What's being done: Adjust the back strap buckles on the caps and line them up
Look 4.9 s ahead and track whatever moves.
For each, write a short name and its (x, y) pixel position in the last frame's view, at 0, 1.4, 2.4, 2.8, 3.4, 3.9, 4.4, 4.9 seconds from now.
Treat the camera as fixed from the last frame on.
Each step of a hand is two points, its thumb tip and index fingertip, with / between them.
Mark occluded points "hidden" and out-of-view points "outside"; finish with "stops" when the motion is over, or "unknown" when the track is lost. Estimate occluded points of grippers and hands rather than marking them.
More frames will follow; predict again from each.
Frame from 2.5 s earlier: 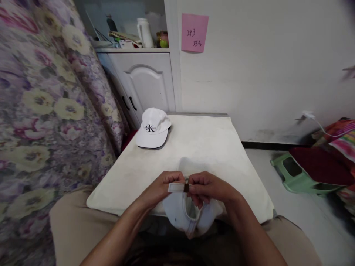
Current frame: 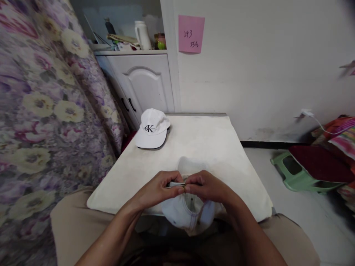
light blue baseball cap: (188, 207) (187, 206) (193, 204) (199, 201) (209, 196) (217, 203) (205, 197) (200, 197)
left hand: (187, 189)/(181, 190) (182, 183)/(176, 191) (182, 190)/(184, 191) (181, 181)/(188, 191) (187, 197)/(197, 178) (206, 194)/(208, 175) (195, 184)/(196, 170) (192, 181)/(193, 175)
right hand: (185, 190)/(192, 196) (189, 185)/(190, 190) (211, 202)/(200, 188) (214, 186)/(205, 181) (212, 168)/(209, 170) (206, 192)/(204, 185) (203, 177)/(203, 174) (196, 179)/(197, 176)

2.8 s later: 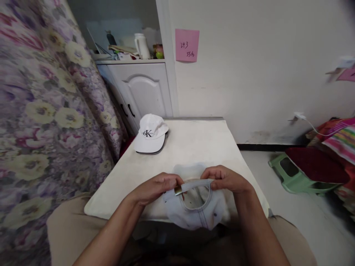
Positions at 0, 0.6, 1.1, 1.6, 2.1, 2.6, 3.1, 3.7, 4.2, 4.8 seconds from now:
light blue baseball cap: (195, 202) (205, 198) (212, 204) (201, 199) (197, 200) (198, 201) stops
left hand: (178, 183)/(185, 194) (184, 199)/(193, 181) (202, 196)/(204, 178) (192, 186)/(192, 173) (189, 184)/(190, 178) (189, 185)/(190, 178) (187, 182)/(189, 176) (187, 187)/(189, 179) stops
right hand: (209, 188)/(202, 183) (208, 170)/(206, 172) (202, 194)/(201, 187) (199, 179)/(199, 176) (193, 182)/(194, 178) (191, 180)/(192, 181) (191, 181)/(191, 178) (190, 181)/(191, 181) (193, 180)/(195, 181) (194, 181)/(196, 182)

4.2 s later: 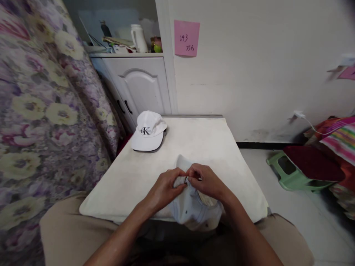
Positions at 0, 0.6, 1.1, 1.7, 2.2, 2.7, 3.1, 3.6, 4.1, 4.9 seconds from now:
light blue baseball cap: (196, 202) (197, 203) (197, 203) (197, 204) (197, 205) (197, 203) (196, 203) (197, 204) (195, 205) (192, 195)
left hand: (183, 185)/(187, 177) (185, 187)/(190, 178) (188, 185)/(189, 178) (190, 185)/(191, 179) (190, 185)/(192, 178) (191, 185)/(191, 178) (190, 187)/(191, 180) (186, 192)/(186, 181) (186, 184)/(181, 192) (176, 171)/(173, 179)
right hand: (192, 179)/(194, 180) (193, 181)/(195, 182) (192, 181)/(193, 179) (196, 181)/(198, 182) (197, 181)/(198, 182) (193, 180)/(193, 180) (190, 181)/(193, 179) (191, 189)/(192, 187) (192, 190)/(193, 189) (213, 186)/(208, 187)

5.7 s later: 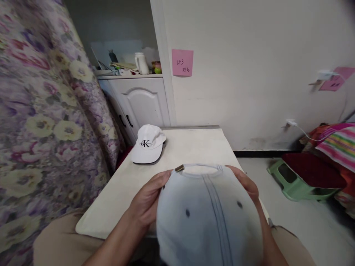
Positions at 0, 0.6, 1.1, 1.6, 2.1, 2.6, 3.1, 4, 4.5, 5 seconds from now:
light blue baseball cap: (209, 218) (196, 193) (197, 194) (197, 197) (191, 203) (192, 206) (193, 205) (195, 205) (193, 204) (194, 207)
left hand: (174, 174)/(176, 174) (182, 163)/(187, 160) (177, 168)/(184, 168) (179, 172)/(183, 171) (177, 173)/(179, 170) (178, 170)/(182, 171) (179, 171)/(185, 172) (181, 171)/(190, 172) stops

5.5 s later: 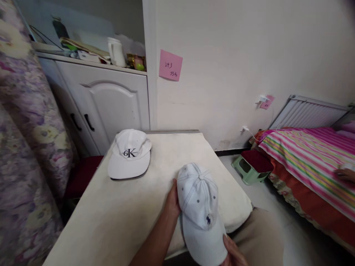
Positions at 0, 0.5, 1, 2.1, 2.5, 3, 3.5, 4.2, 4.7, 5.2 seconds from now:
light blue baseball cap: (200, 212) (205, 185) (199, 137) stops
left hand: (178, 179)/(187, 178) (176, 179)/(185, 178) (182, 177)/(188, 180) (187, 177)/(189, 180) (187, 176)/(189, 179) (188, 177)/(189, 179) (173, 178)/(175, 177) (148, 179)/(147, 176) stops
right hand: (225, 238)/(219, 231) (225, 203)/(223, 198) (208, 150)/(207, 145) (207, 145)/(207, 144) (206, 151)/(209, 147) (208, 152)/(212, 150) (194, 164)/(194, 163) (203, 154)/(205, 155) (206, 148)/(204, 148) unknown

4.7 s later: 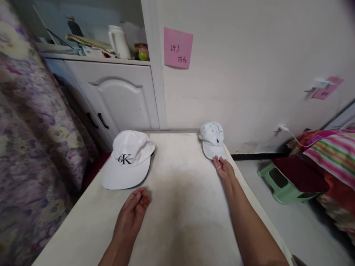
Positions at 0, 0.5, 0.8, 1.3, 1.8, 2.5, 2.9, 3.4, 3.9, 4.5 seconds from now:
light blue baseball cap: (212, 140) (213, 144) (214, 146) stops
white CK baseball cap: (128, 160) (128, 160) (128, 160) (128, 160) (128, 160) (128, 160) (128, 160) (128, 160) (127, 155) (179, 166)
left hand: (142, 194)/(142, 190) (143, 194)/(143, 190) (142, 194)/(142, 190) (142, 194)/(142, 187) (132, 199)/(126, 196) (132, 200)/(123, 196) (125, 200)/(115, 196) (115, 196)/(106, 188) (108, 181)/(106, 180) (169, 203)/(166, 189)

